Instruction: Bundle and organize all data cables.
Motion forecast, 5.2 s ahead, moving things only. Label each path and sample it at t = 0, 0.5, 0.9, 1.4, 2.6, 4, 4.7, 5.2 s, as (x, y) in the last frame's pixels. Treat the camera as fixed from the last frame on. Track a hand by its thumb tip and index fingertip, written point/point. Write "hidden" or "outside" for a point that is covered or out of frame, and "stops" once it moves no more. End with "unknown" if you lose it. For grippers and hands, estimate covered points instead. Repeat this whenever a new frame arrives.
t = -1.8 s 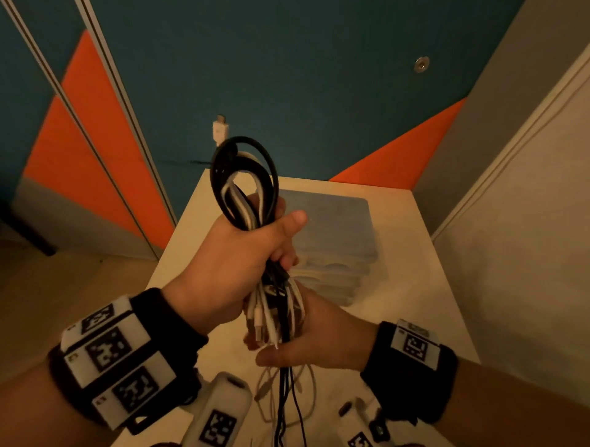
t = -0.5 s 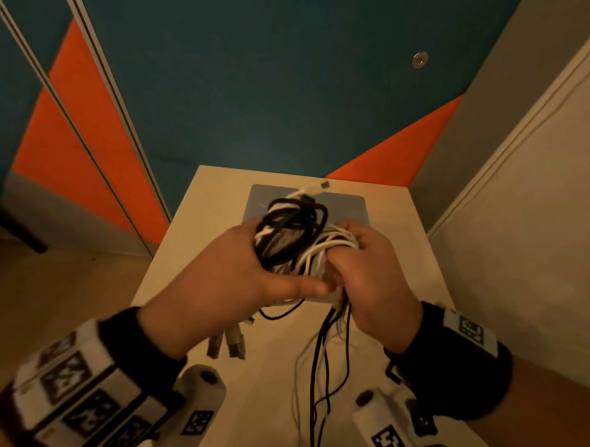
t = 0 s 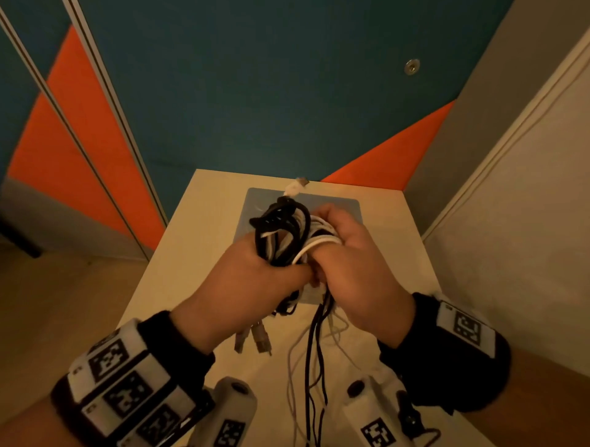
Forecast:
bundle of black and white cables: (286, 263) (276, 273) (272, 273) (269, 256) (295, 261) (267, 233) (249, 219) (225, 220)
left hand: (310, 268)/(320, 255) (319, 274)/(325, 250) (301, 280)/(311, 273) (305, 249)/(308, 247) (327, 267)/(340, 256) (292, 229)/(304, 217) (279, 205)/(284, 207) (267, 225)/(256, 237)
right hand: (303, 241)/(298, 230) (306, 244)/(299, 232) (298, 255)/(290, 243) (290, 281)/(282, 280) (331, 207)/(305, 194) (275, 294)/(283, 239) (249, 311)/(251, 326) (315, 263)/(321, 292)

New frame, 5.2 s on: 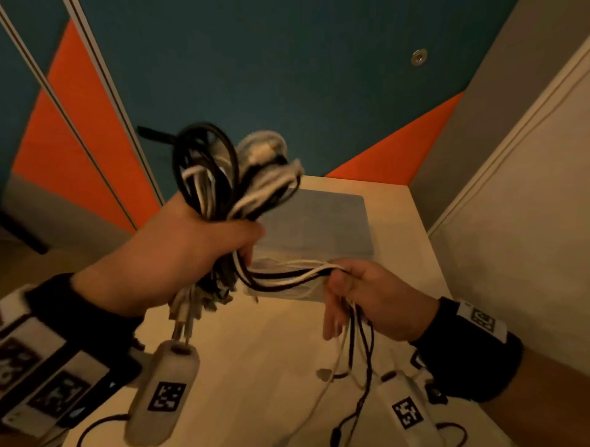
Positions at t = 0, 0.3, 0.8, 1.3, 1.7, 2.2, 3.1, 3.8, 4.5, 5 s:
bundle of black and white cables: (226, 221) (274, 276) (267, 264) (256, 251) (292, 272) (311, 274) (272, 262) (252, 238) (239, 259) (279, 269)
left hand: (269, 226)/(258, 239) (325, 298)/(323, 260) (289, 268)/(312, 249) (280, 253)/(289, 236) (306, 284)/(313, 280) (345, 285)/(346, 250) (304, 266)/(308, 243) (291, 239)/(291, 231) (284, 262)/(284, 240) (323, 278)/(329, 255)
right hand: (319, 264)/(325, 293) (310, 258)/(321, 279) (290, 274)/(293, 284) (328, 243)/(317, 251) (328, 218)/(314, 210) (341, 215)/(309, 194) (335, 204)/(326, 183) (261, 304)/(251, 300) (327, 278)/(330, 282) (302, 252)/(277, 251)

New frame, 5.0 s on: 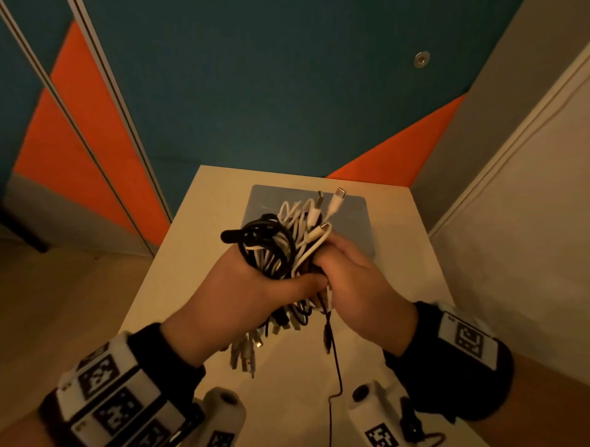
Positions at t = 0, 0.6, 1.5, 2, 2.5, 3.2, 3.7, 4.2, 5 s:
bundle of black and white cables: (281, 269) (235, 240) (285, 270) (283, 267) (245, 243) (268, 276) (277, 269) (245, 244) (265, 262)
left hand: (326, 279)/(332, 256) (277, 243)/(273, 229) (324, 272)/(327, 242) (318, 276)/(331, 243) (278, 240)/(278, 223) (304, 277)/(310, 248) (308, 267)/(314, 243) (282, 244)/(276, 237) (302, 259)/(307, 221)
right hand: (304, 253)/(279, 252) (312, 280)/(298, 288) (354, 208)/(347, 214) (346, 212)/(335, 219) (320, 268)/(308, 243) (340, 221)/(318, 236) (333, 211)/(313, 226) (304, 305)/(295, 311) (325, 257)/(310, 231)

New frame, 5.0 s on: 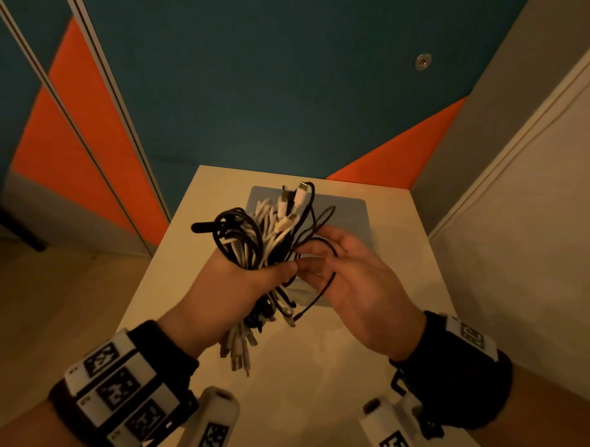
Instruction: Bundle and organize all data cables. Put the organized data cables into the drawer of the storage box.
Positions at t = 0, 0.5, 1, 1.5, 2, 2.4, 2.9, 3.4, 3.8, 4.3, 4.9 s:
bundle of black and white cables: (261, 265) (289, 279) (298, 272) (284, 279) (291, 289) (295, 291) (265, 286) (269, 249) (269, 234) stops
clear plastic drawer: (304, 295) (304, 295) (304, 295) (304, 295) (304, 295) (304, 295) (304, 295) (299, 291) (300, 288) (301, 295) (303, 309)
left hand: (298, 263)/(303, 225) (323, 287)/(332, 254) (338, 284)/(335, 250) (313, 283)/(322, 255) (310, 314)/(322, 301) (325, 296)/(348, 270) (292, 291)/(298, 277) (296, 252)/(299, 247) (294, 237)/(295, 238) (294, 236)/(295, 236) (293, 232)/(296, 234)
right hand: (322, 260)/(307, 234) (326, 244)/(293, 235) (331, 239)/(293, 229) (322, 254)/(293, 245) (296, 263)/(298, 231) (275, 298)/(290, 240) (309, 262)/(315, 231) (297, 292)/(294, 286) (297, 288)/(294, 281) (293, 324)/(287, 315) (295, 353)/(284, 350)

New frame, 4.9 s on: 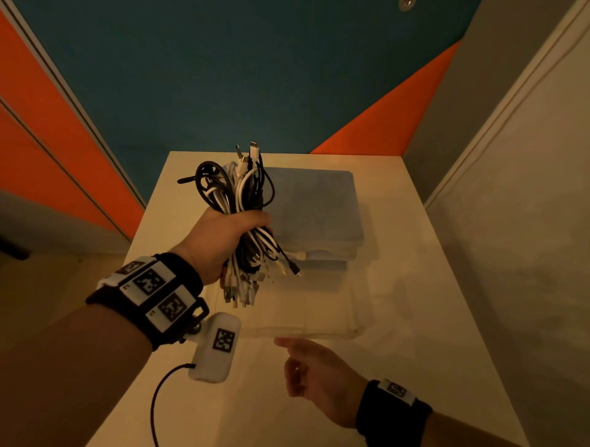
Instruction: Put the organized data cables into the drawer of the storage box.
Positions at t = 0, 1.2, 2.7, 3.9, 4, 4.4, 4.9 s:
bundle of black and white cables: (240, 221) (305, 285) (297, 283) (290, 286) (290, 286) (286, 285) (289, 278)
clear plastic drawer: (290, 302) (286, 314) (286, 314) (286, 314) (286, 314) (286, 314) (286, 308)
left hand: (268, 217)/(271, 219) (307, 302)/(306, 272) (284, 297)/(285, 264) (277, 285)/(280, 269) (277, 285)/(280, 272) (276, 282)/(277, 272) (299, 315)/(280, 264)
right hand: (286, 350)/(275, 348) (333, 275)/(341, 261) (301, 333)/(310, 254) (308, 276)/(312, 272) (309, 274)/(312, 274) (299, 313)/(301, 271) (309, 330)/(303, 260)

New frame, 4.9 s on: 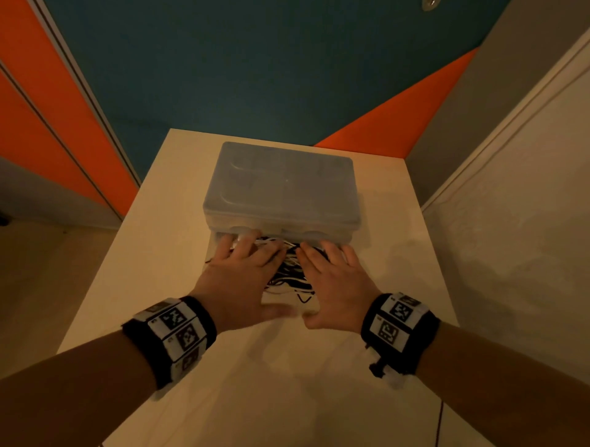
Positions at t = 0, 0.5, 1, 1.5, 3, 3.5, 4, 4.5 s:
bundle of black and white cables: (286, 269) (287, 264) (286, 258) (290, 257) (292, 260) (286, 260) (284, 258) (289, 258)
clear plastic drawer: (280, 299) (281, 292) (277, 288) (282, 285) (283, 278) (279, 279) (282, 275) (285, 275)
left hand: (294, 307)/(278, 254) (267, 304)/(287, 246) (274, 295)/(290, 242) (274, 304)/(283, 252) (271, 295)/(285, 249) (262, 299)/(267, 256) (264, 299)/(269, 255) (270, 286)/(280, 258)
right hand: (301, 322)/(301, 252) (297, 312)/(297, 246) (315, 237)/(310, 195) (319, 224)/(311, 195) (321, 229)/(313, 205) (319, 232)/(312, 210) (308, 314)/(300, 259) (316, 292)/(304, 263)

